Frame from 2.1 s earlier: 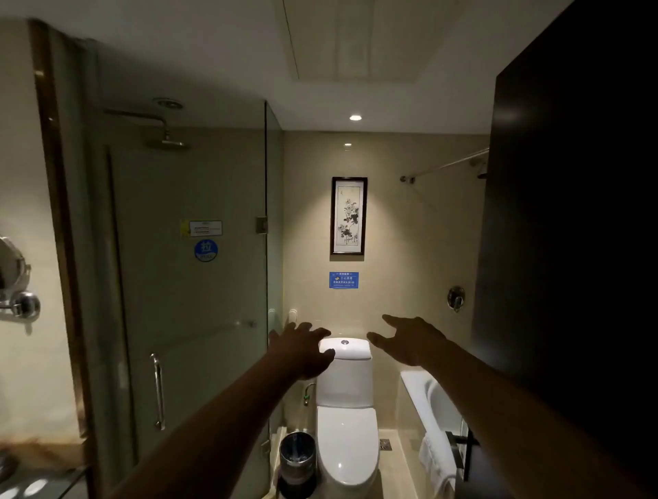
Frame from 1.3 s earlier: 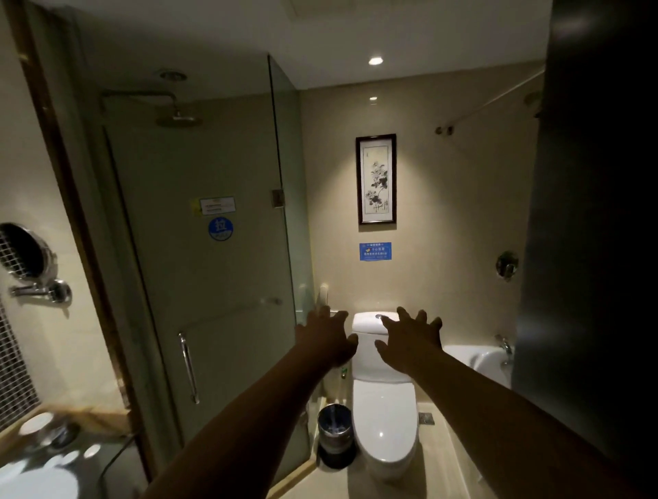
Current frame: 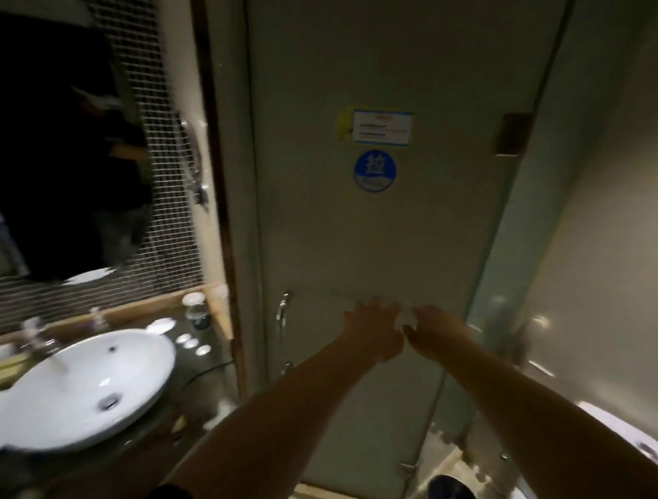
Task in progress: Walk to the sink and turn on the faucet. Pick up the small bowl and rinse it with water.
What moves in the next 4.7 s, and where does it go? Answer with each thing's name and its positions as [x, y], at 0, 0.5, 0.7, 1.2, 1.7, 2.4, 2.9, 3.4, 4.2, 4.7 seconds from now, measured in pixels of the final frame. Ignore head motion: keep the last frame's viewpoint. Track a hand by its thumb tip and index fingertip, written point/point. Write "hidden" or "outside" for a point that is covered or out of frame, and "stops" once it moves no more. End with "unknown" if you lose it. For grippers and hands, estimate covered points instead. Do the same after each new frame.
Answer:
small white shell-shaped bowl: [160, 325] [160, 325] [160, 325] [160, 325] [160, 325] [160, 325] [160, 325] [160, 325] [159, 324] [156, 312]
left hand: [399, 330]/[397, 301] [97, 365]/[74, 341] [21, 383]/outside [64, 358]/[52, 338] [76, 310]/[61, 297] [81, 292]/[77, 285] [73, 276]/[63, 275] [114, 316]/[114, 309] [153, 331]/[151, 324] [142, 332]/[139, 323]
right hand: [403, 326]/[411, 311] [111, 362]/[120, 338] [51, 380]/[66, 347] [90, 338]/[110, 317] [92, 299]/[102, 289] [97, 281]/[111, 275] [98, 277]/[104, 268] [137, 313]/[138, 306] [165, 331]/[159, 318] [158, 323]/[156, 308]

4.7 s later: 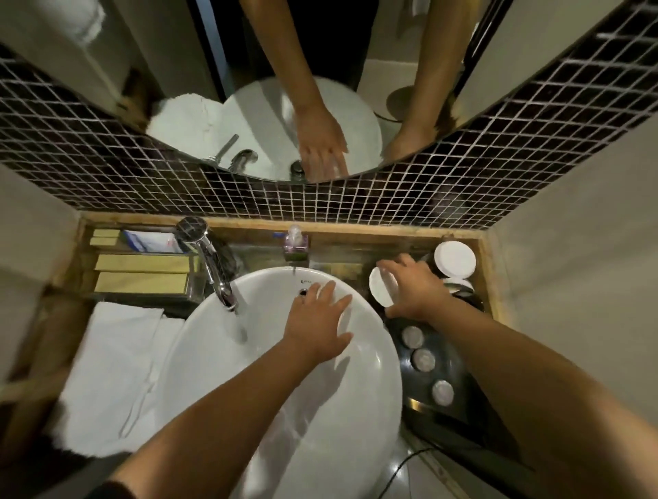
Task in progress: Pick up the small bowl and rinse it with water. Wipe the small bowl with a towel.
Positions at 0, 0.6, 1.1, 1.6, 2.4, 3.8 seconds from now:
small white shell-shaped bowl: [383, 286] [293, 322] [265, 350] [257, 356] [245, 367] [185, 370]
small white hand towel: [111, 376] [111, 376] [111, 376] [111, 376] [111, 376] [154, 341]
left hand: [354, 330]/[349, 291] [267, 364]/[261, 314] [235, 379]/[224, 338] [223, 382]/[212, 345] [168, 397]/[175, 355] [135, 371]/[133, 326]
right hand: [383, 316]/[380, 262] [294, 363]/[283, 294] [271, 391]/[262, 321] [295, 359]/[252, 324] [247, 407]/[242, 340] [171, 416]/[190, 328]

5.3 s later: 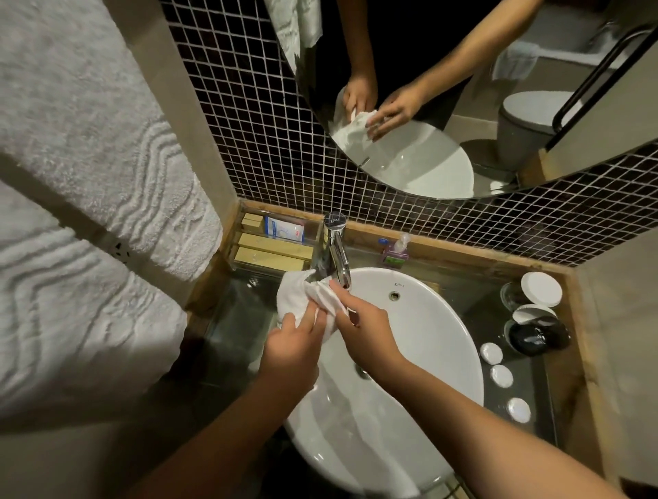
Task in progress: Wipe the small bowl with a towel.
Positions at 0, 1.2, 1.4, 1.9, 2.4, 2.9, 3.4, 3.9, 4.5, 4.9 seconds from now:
small white shell-shaped bowl: hidden [349, 330] [355, 319] [354, 329] [360, 325] [362, 322] [370, 310] [348, 299] [335, 298] [349, 325]
small white hand towel: [306, 300] [312, 310] [332, 325] [302, 305] [331, 329] [327, 321] [322, 351] [322, 331] [254, 264] [241, 317]
left hand: [319, 351]/[322, 303] [335, 361]/[340, 312] [328, 383]/[349, 335] [295, 353]/[316, 309] [337, 341]/[353, 303] [322, 339]/[344, 306] [323, 370]/[337, 312] [336, 350]/[327, 310] [245, 299]/[255, 269] [278, 359]/[263, 307]
right hand: [328, 299]/[327, 278] [345, 321]/[337, 308] [361, 312]/[354, 298] [374, 314]/[360, 304] [368, 316]/[361, 314] [368, 321]/[366, 315] [386, 306]/[378, 304] [337, 316]/[328, 324] [338, 309]/[346, 311] [353, 337]/[365, 339]

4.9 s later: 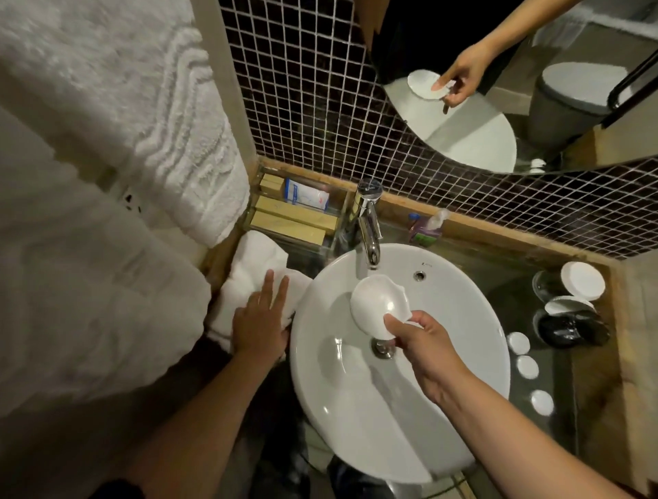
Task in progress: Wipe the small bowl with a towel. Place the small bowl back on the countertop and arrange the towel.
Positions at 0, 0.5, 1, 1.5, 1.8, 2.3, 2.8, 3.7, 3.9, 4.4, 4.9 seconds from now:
small white shell-shaped bowl: [379, 306] [383, 303] [489, 280] [525, 262] [503, 278] [487, 280] [483, 275] stops
left hand: [294, 333]/[282, 278] [299, 333]/[282, 288] [486, 264]/[484, 253] [516, 252]/[514, 255] [500, 263]/[500, 254] [483, 267]/[483, 256] [507, 290]/[503, 272] [520, 378]/[547, 343] [516, 363]/[539, 343] [527, 352]/[530, 342] [526, 323]/[528, 313]
right hand: [385, 319]/[397, 321] [392, 317]/[405, 320] [517, 281]/[512, 289] [557, 263]/[553, 263] [528, 279]/[536, 274] [507, 282]/[513, 282] [505, 298]/[517, 282] [526, 388]/[546, 366] [520, 374]/[545, 351] [535, 376]/[543, 348] [534, 347]/[531, 331]

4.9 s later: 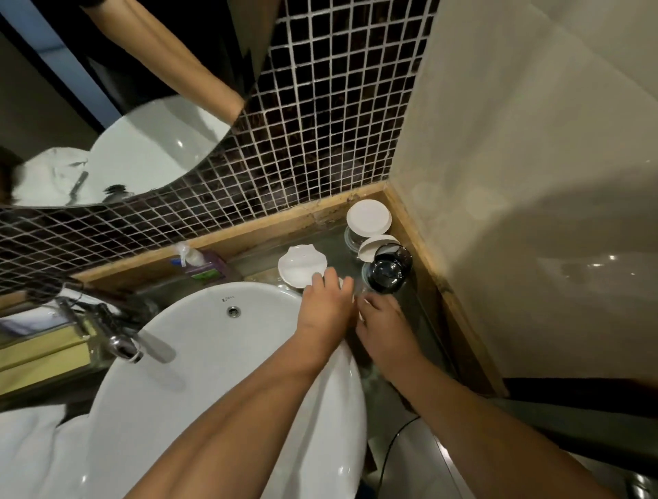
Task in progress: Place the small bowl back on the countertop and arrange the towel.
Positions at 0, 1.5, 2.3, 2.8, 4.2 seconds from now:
left hand: [340, 296]/[341, 283] [286, 273]/[287, 260] [290, 279]/[291, 259] [327, 298]/[326, 271] [278, 279]/[273, 252]
right hand: [361, 314]/[355, 298] [292, 271]/[293, 253] [296, 272]/[297, 251] [337, 304]/[335, 272] [303, 272]/[297, 240]

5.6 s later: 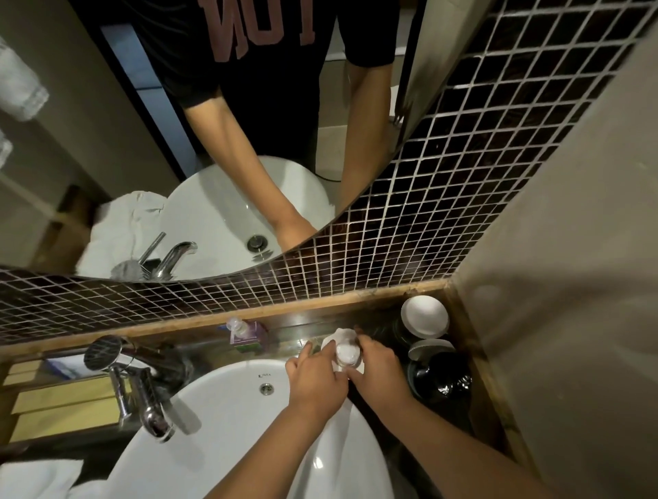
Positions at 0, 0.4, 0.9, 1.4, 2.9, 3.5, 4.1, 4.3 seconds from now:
small white hand towel: [49, 480] [49, 480] [49, 480] [49, 480] outside outside outside outside
left hand: [336, 369]/[334, 339] [335, 370]/[340, 348] [337, 372]/[338, 342] [331, 378]/[323, 341] outside outside outside outside
right hand: [343, 361]/[351, 335] [344, 360]/[349, 332] [348, 363]/[353, 311] [349, 361]/[347, 311] outside outside outside outside

